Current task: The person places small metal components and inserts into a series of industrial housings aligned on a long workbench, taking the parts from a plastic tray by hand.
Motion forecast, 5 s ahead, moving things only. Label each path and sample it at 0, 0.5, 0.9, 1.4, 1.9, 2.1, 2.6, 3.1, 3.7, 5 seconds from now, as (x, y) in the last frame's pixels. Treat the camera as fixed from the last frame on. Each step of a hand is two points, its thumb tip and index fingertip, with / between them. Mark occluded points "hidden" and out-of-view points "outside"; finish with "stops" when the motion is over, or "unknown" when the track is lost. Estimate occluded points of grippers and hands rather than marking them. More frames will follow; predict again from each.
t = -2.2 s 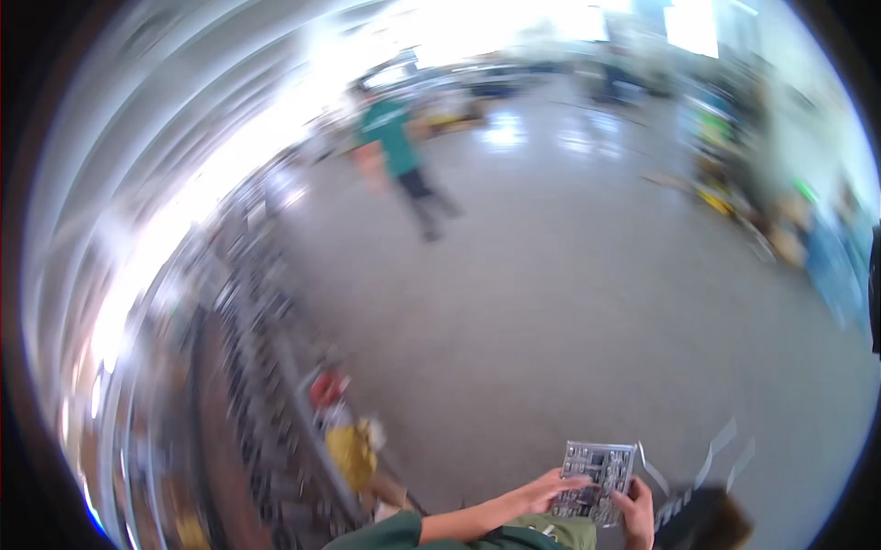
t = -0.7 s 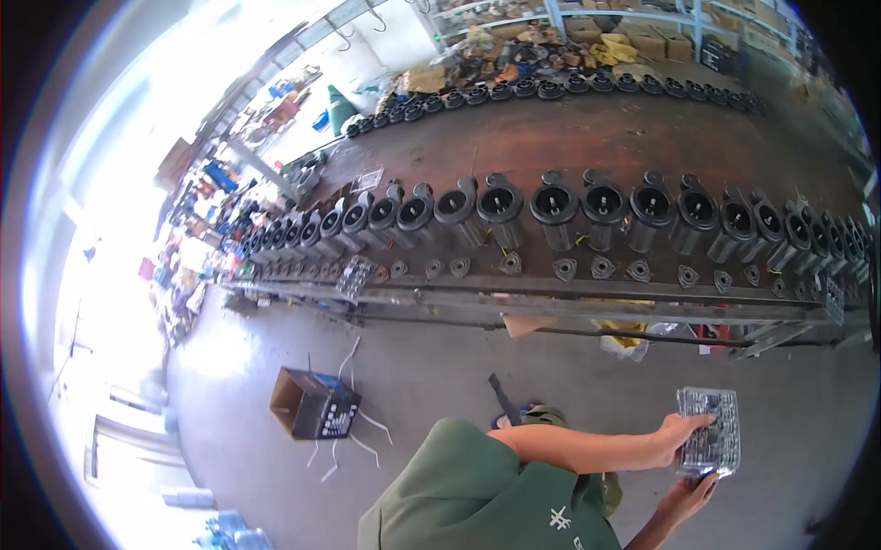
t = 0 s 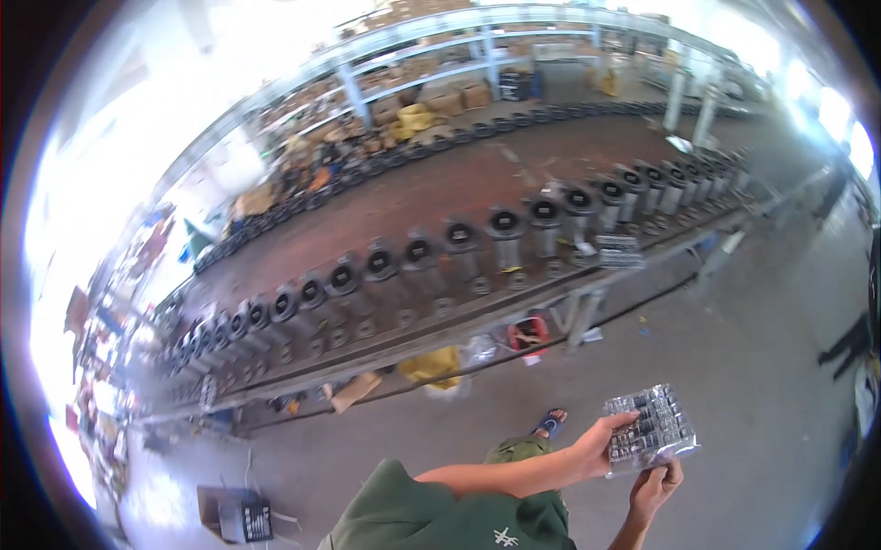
clear plastic tray of metal seals: (650, 428) (816, 399) (862, 347) (856, 272) (842, 225) (836, 212) (824, 176) (813, 163) (798, 161) (799, 157)
clear plastic tray lid: (650, 425) (794, 418) (830, 364) (832, 288) (829, 244) (824, 232) (817, 193) (811, 175) (791, 174) (790, 169)
left hand: (635, 414)/(647, 419) (808, 386)/(809, 396) (853, 337)/(857, 346) (845, 265)/(849, 274) (835, 226)/(835, 230) (827, 216)/(828, 221) (819, 178)/(818, 181) (810, 165)/(809, 167) (803, 169)/(799, 162) (804, 164)/(803, 163)
right hand: (658, 464)/(656, 457) (800, 425)/(799, 424) (855, 360)/(858, 353) (856, 289)/(855, 289) (846, 241)/(845, 242) (840, 219)/(839, 221) (828, 187)/(826, 188) (820, 174)/(819, 175) (803, 175)/(803, 178) (805, 173)/(802, 170)

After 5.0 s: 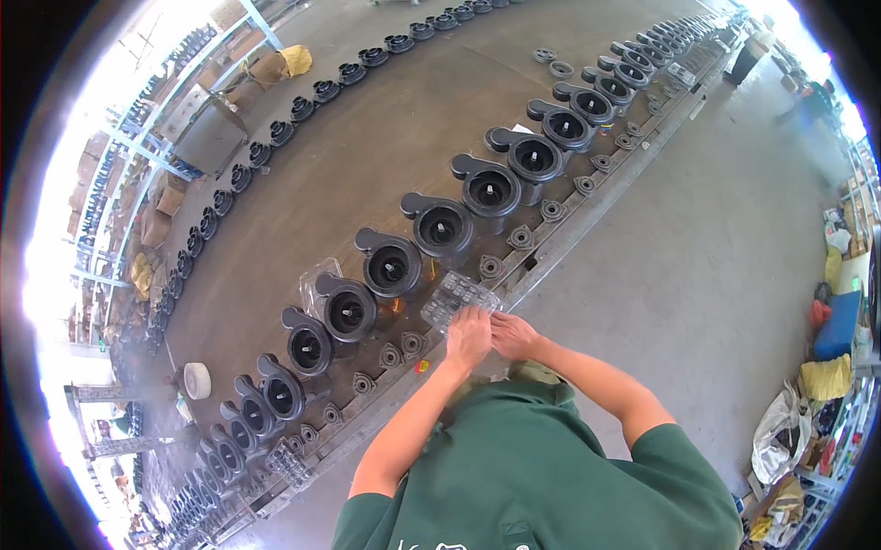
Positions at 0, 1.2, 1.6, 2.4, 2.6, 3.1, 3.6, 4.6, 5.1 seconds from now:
clear plastic tray lid: (461, 302) (434, 306) (318, 259) (278, 267) stops
small metal ring seal: hidden hidden hidden hidden hidden hidden (464, 309) (347, 315) (347, 315)
small metal ring seal: hidden hidden hidden hidden hidden hidden hidden (373, 346) (365, 301)
small metal ring seal: hidden hidden hidden hidden hidden hidden (425, 344) (379, 354) (359, 363)
left hand: (485, 326)/(483, 319) (411, 338)/(405, 339) (278, 321)/(286, 318) (453, 321)/(456, 322) (452, 323)/(456, 322) (444, 313)/(458, 316) (413, 342)/(418, 323) (347, 345)/(358, 322) (348, 368)/(343, 341)
right hand: (491, 345)/(480, 333) (450, 328)/(433, 309) (467, 318)/(468, 301) (467, 312)/(463, 306) (468, 312)/(461, 299) (456, 339)/(450, 322) (462, 315)/(463, 306) (374, 356)/(356, 339) (359, 313)/(353, 298)

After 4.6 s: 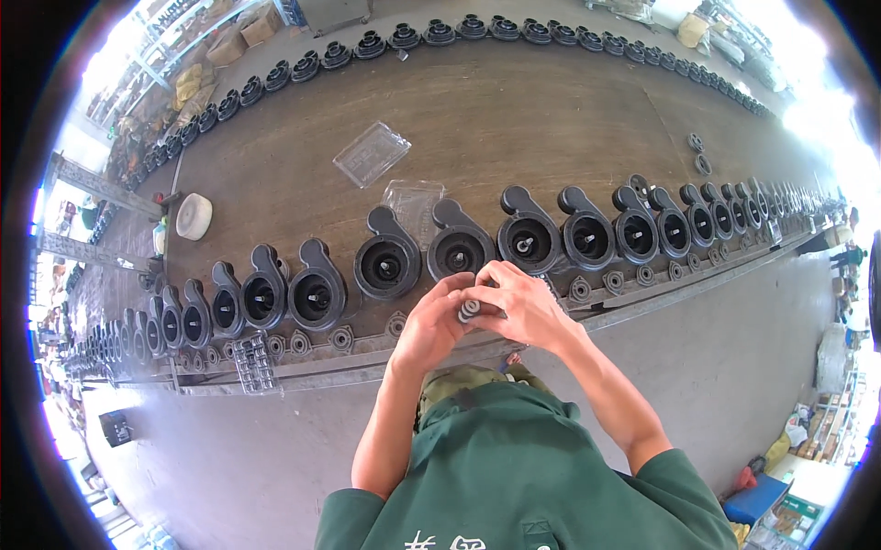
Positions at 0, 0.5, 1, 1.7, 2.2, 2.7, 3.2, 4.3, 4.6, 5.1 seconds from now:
small metal ring seal: (471, 307) (482, 254) (458, 245) (455, 257) stops
small metal ring seal: (464, 315) (433, 311) (405, 323) (383, 329) (352, 285) (338, 290) (381, 279) stops
small metal ring seal: hidden hidden hidden hidden (354, 340) (270, 294) (309, 294) stops
left hand: (453, 292)/(473, 275) (429, 313)/(436, 281) (389, 340)/(392, 291) (360, 348)/(358, 291) (339, 347)/(343, 327) (260, 294)/(264, 288) (249, 297)/(251, 296) (534, 350)/(531, 328) (527, 345)/(526, 324) (502, 334)/(530, 339)
right hand: (479, 321)/(472, 294) (472, 264)/(475, 245) (434, 260)/(438, 237) (369, 332)/(350, 310) (338, 299)/(333, 280) (326, 303)/(322, 284) (530, 315)/(537, 306) (553, 330)/(562, 319) (552, 327)/(562, 317) (523, 366)/(535, 348)

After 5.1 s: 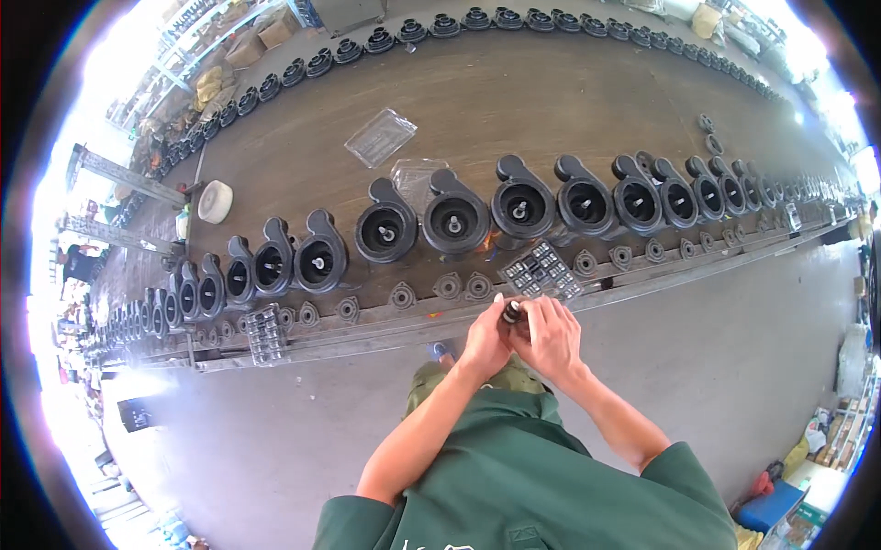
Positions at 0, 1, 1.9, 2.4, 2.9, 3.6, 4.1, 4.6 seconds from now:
small metal ring seal: (512, 312) (244, 289) (265, 281) (228, 279) (214, 294) stops
small metal ring seal: hidden (231, 330) (226, 326) (211, 333) (197, 326) (204, 323) (257, 276) (243, 279)
small metal ring seal: hidden hidden hidden (208, 339) (194, 329) (203, 326) (194, 295) (199, 298)
left hand: (495, 298)/(524, 304) (229, 328)/(236, 321) (219, 322)/(227, 317) (205, 328)/(214, 324) (188, 323)/(200, 315) (200, 326)/(209, 315) (195, 293)/(201, 291) (196, 295)/(202, 294)
right hand: (515, 329)/(526, 310) (242, 293)/(243, 283) (262, 279)/(266, 273) (226, 280)/(224, 276) (217, 301)/(211, 297) (204, 325)/(202, 316) (256, 275)/(262, 271) (244, 280)/(250, 276)

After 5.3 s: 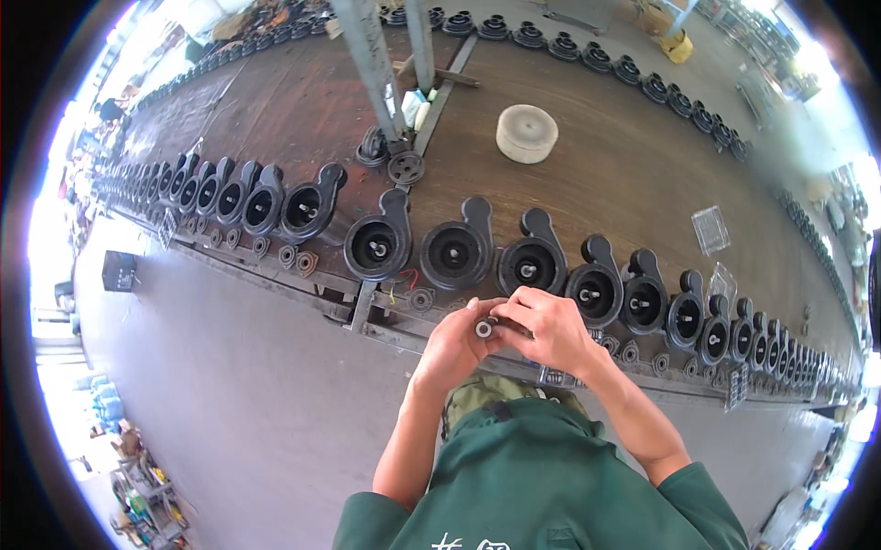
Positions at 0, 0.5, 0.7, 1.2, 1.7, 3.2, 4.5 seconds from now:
small metal ring seal: (491, 322) (456, 246) (450, 253) (484, 265) hidden hidden hidden
small metal ring seal: (483, 330) (441, 345) (444, 353) (545, 368) (722, 432) (784, 362) hidden
left hand: (470, 301)/(503, 301) (438, 322)/(463, 323) (442, 329)/(466, 331) (536, 343)/(560, 342) (709, 428)/(706, 433) (713, 398)/(706, 396) (776, 422)/(774, 420)
right hand: (504, 327)/(500, 312) (461, 248)/(470, 246) (465, 247)/(473, 246) (544, 380)/(553, 361) (724, 432)/(720, 427) (784, 377)/(785, 375) (779, 433)/(777, 432)

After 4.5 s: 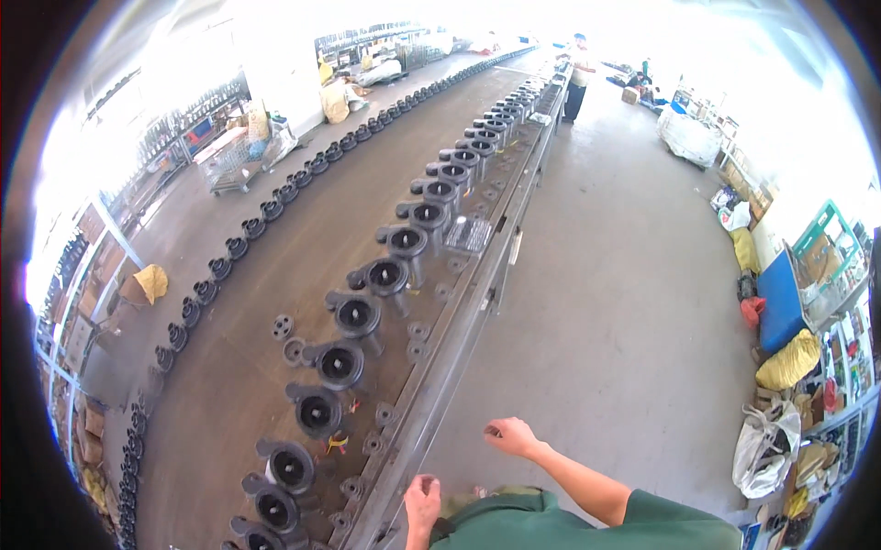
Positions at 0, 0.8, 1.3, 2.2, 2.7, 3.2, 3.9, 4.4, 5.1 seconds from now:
lidded plastic tray of metal seals: (468, 235) (471, 231) (485, 232) (494, 227) (487, 224) (484, 224) (474, 223) (474, 221) (480, 217)
left hand: (435, 481)/(433, 480) (484, 261)/(463, 262) (490, 259)/(461, 259) (492, 232)/(477, 227) (493, 229)/(472, 226) (491, 227)/(470, 226) (486, 228)/(463, 227) (483, 224)/(464, 227) (489, 233)/(473, 229)
right hand: (487, 435)/(488, 430) (486, 236)/(491, 232) (499, 247)/(497, 249) (489, 236)/(483, 243) (481, 235)/(474, 240) (476, 235)/(468, 241) (468, 244)/(465, 249) (467, 245)/(467, 249) (486, 236)/(482, 244)

